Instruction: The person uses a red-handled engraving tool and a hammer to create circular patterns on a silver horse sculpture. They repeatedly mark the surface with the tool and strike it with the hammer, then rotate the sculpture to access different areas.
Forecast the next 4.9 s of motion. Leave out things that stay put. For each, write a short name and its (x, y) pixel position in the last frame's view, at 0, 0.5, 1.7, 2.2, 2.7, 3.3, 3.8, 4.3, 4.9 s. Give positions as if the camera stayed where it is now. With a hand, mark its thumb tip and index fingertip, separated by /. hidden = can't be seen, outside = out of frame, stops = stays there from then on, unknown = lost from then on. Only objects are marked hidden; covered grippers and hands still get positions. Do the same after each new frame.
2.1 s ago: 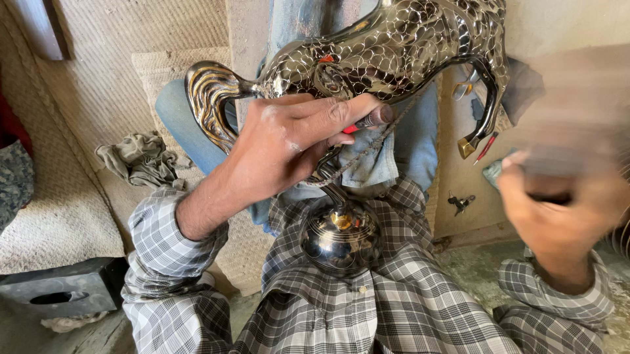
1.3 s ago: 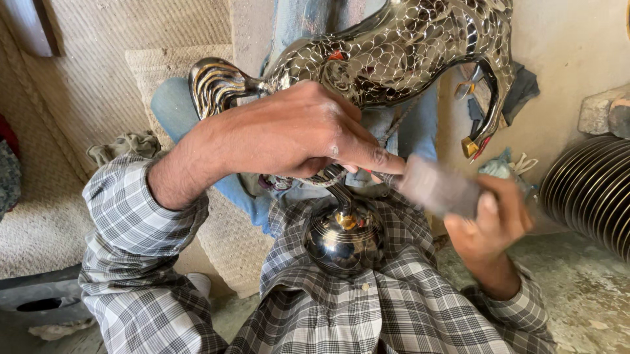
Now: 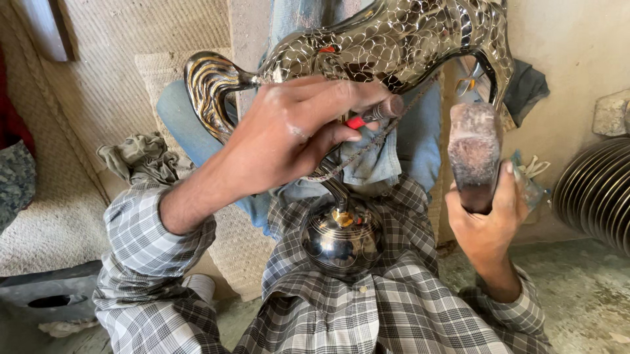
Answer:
red-handled engraving tool: (362, 119) (373, 144) (347, 121) (334, 117) (342, 116) (365, 138) (374, 156) (368, 184) (390, 149)
dark wooden mallet stick: (475, 155) (537, 184) (594, 126) (462, 93) (538, 88) (588, 146) (500, 166) (538, 238) (562, 262)
left hand: (357, 130)/(379, 92) (323, 126)/(398, 131) (318, 132)/(347, 101) (331, 128)/(338, 89) (335, 127)/(356, 90) (334, 137)/(378, 118) (326, 138)/(398, 144) (334, 172)/(403, 185) (338, 132)/(407, 136)
right hand: (460, 184)/(508, 164) (479, 192)/(553, 188) (517, 148)/(537, 136) (512, 140)/(547, 55) (557, 148)/(576, 123) (516, 168)/(577, 145) (489, 177)/(552, 176) (487, 194)/(514, 188) (451, 199)/(526, 196)

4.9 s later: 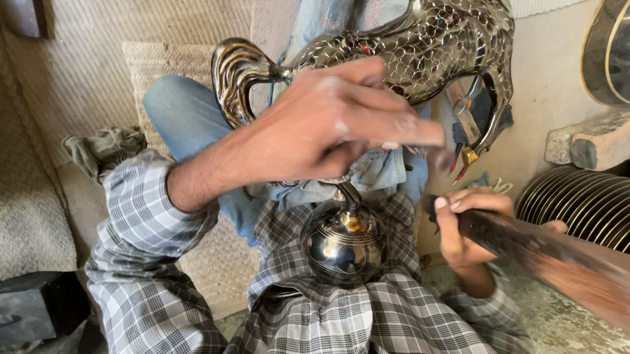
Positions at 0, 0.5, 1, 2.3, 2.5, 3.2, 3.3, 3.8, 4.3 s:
red-handled engraving tool: (409, 148) (388, 132) (387, 158) (381, 129) (389, 143) (386, 170) (385, 140) (356, 141) (331, 125)
dark wooden mallet stick: (546, 256) (539, 169) (521, 193) (471, 129) (498, 154) (464, 183) (496, 169) (569, 109) (471, 65)
left hand: (358, 132)/(430, 136) (371, 138)/(415, 113) (343, 135)/(415, 147) (367, 140)/(406, 101) (363, 144)/(419, 120) (352, 160)/(415, 160) (343, 138)/(403, 129) (346, 153)/(368, 117) (339, 141)/(327, 91)
right hand: (447, 203)/(517, 198) (449, 191)/(516, 168) (512, 199)/(550, 198) (494, 168)/(527, 123) (494, 175)/(536, 148) (465, 204)/(508, 180) (469, 199)/(526, 167) (511, 159)/(574, 118) (496, 121)/(494, 58)

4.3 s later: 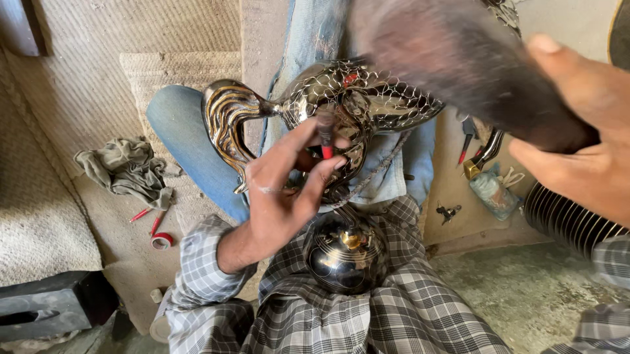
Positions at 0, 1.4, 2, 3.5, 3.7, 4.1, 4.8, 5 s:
red-handled engraving tool: (327, 144) (382, 177) (374, 159) (387, 174) (386, 177) (385, 184) (330, 141) (328, 143)
dark wooden mallet stick: (477, 74) (491, 195) (470, 161) (478, 181) (503, 180) (498, 187) (471, 115) (531, 90)
left hand: (337, 158)/(321, 110) (329, 165)/(409, 165) (359, 164)/(389, 138) (360, 177)/(415, 158) (344, 179)/(412, 160) (340, 182)/(411, 172) (335, 159)/(332, 112) (332, 163)/(328, 118)
right hand: (505, 132)/(502, 69) (482, 200)/(527, 198) (470, 196)/(512, 161) (456, 210)/(497, 185) (449, 211)/(489, 181) (449, 215)/(494, 182) (483, 159)/(518, 114) (485, 149)/(513, 113)

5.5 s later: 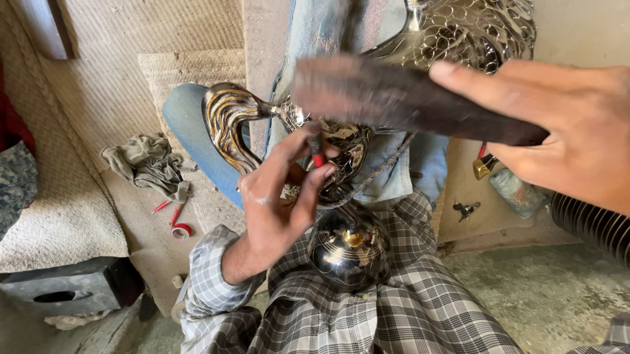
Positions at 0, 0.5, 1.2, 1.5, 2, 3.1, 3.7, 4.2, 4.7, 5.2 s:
red-handled engraving tool: (317, 151) (298, 164) (295, 161) (294, 159) (372, 160) (351, 151) (312, 165) (294, 167) (347, 156) (359, 160)
dark wooden mallet stick: (413, 100) (362, 81) (350, 138) (427, 122) (468, 164) (499, 114) (509, 83) (396, 119) (483, 103) (513, 122)
left hand: (325, 166)/(312, 126) (315, 171)/(284, 140) (309, 182)/(271, 178) (309, 164)/(282, 138) (354, 172)/(391, 148) (336, 159)/(358, 129) (322, 167)/(312, 141) (307, 176)/(282, 152) (346, 166)/(354, 133) (347, 166)/(375, 140)
right hand: (493, 134)/(445, 80) (479, 122)/(401, 69) (503, 137)/(393, 121) (469, 172)/(481, 116) (443, 199)/(485, 162) (496, 165)/(529, 126) (483, 144)/(475, 120) (495, 147)/(442, 99) (516, 154)/(539, 113) (479, 165)/(511, 118)

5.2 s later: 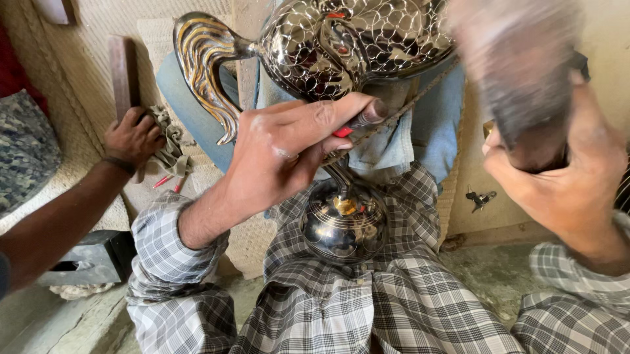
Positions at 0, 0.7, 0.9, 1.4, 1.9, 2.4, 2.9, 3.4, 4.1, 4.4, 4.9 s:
red-handled engraving tool: (349, 128) (362, 132) (367, 132) (368, 168) (372, 186) (290, 155) (278, 83) (282, 143) (313, 150) (314, 148) (290, 139)
dark wooden mallet stick: (524, 84) (476, 109) (498, 113) (448, 180) (500, 181) (440, 122) (453, 85) (552, 195) (577, 114) (579, 120) (394, 103)
thin braided rope: (379, 128) (379, 128) (379, 128) (379, 128) (379, 128) (368, 159) (365, 84) (352, 101) stops
left hand: (338, 137)/(365, 102) (342, 145)/(388, 101) (333, 146)/(385, 111) (321, 160)/(385, 159) (325, 162)/(390, 177) (275, 152)/(288, 129) (277, 100)/(261, 53) (302, 146)/(279, 134) (324, 156)/(324, 130) (322, 154)/(321, 135) (302, 139)/(282, 126)
right hand: (484, 137)/(521, 76) (479, 160)/(514, 112) (481, 167)/(526, 107) (486, 191)/(498, 181) (474, 197)/(523, 180) (395, 198)/(399, 172) (409, 141)/(424, 82) (428, 155)/(527, 128) (487, 162)/(526, 135) (500, 161)/(518, 150) (507, 150)/(446, 118)

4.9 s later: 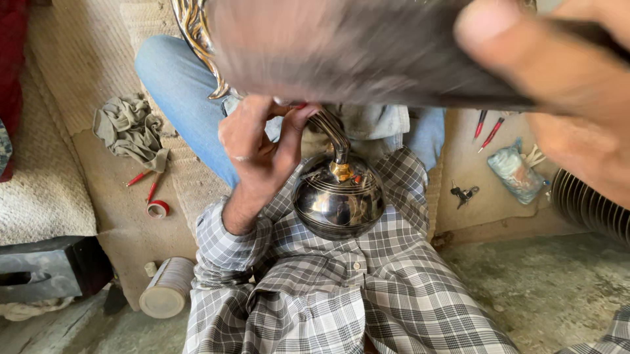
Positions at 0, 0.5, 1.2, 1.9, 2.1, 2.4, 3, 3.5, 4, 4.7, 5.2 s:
red-handled engraving tool: (297, 106) (292, 106) (309, 104) (321, 112) (310, 110) (294, 108) (287, 114) (311, 118) (312, 120) (313, 123) (160, 151)
dark wooden mallet stick: (404, 54) (412, 57) (420, 51) (484, 47) (432, 93) (417, 88) (463, 41) (430, 41) (397, 86) (399, 67) (623, 28)
left hand: (308, 107)/(290, 91) (301, 107)/(264, 84) (320, 110)/(309, 78) (330, 122)/(330, 92) (329, 122)/(328, 93) (313, 111)/(299, 84) (304, 120)/(272, 101) (325, 119)/(317, 99) (306, 130)/(302, 120) (314, 129)/(306, 107) (172, 150)/(147, 137)
right hand: (507, 94)/(456, 56) (500, 95)/(458, 53) (500, 95)/(485, 39) (519, 106)/(508, 51) (527, 105)/(480, 69) (523, 116)/(473, 55) (513, 92)/(478, 42) (507, 95)/(463, 59) (506, 96)/(455, 71) (516, 110)/(451, 50) (544, 82)/(624, 40)

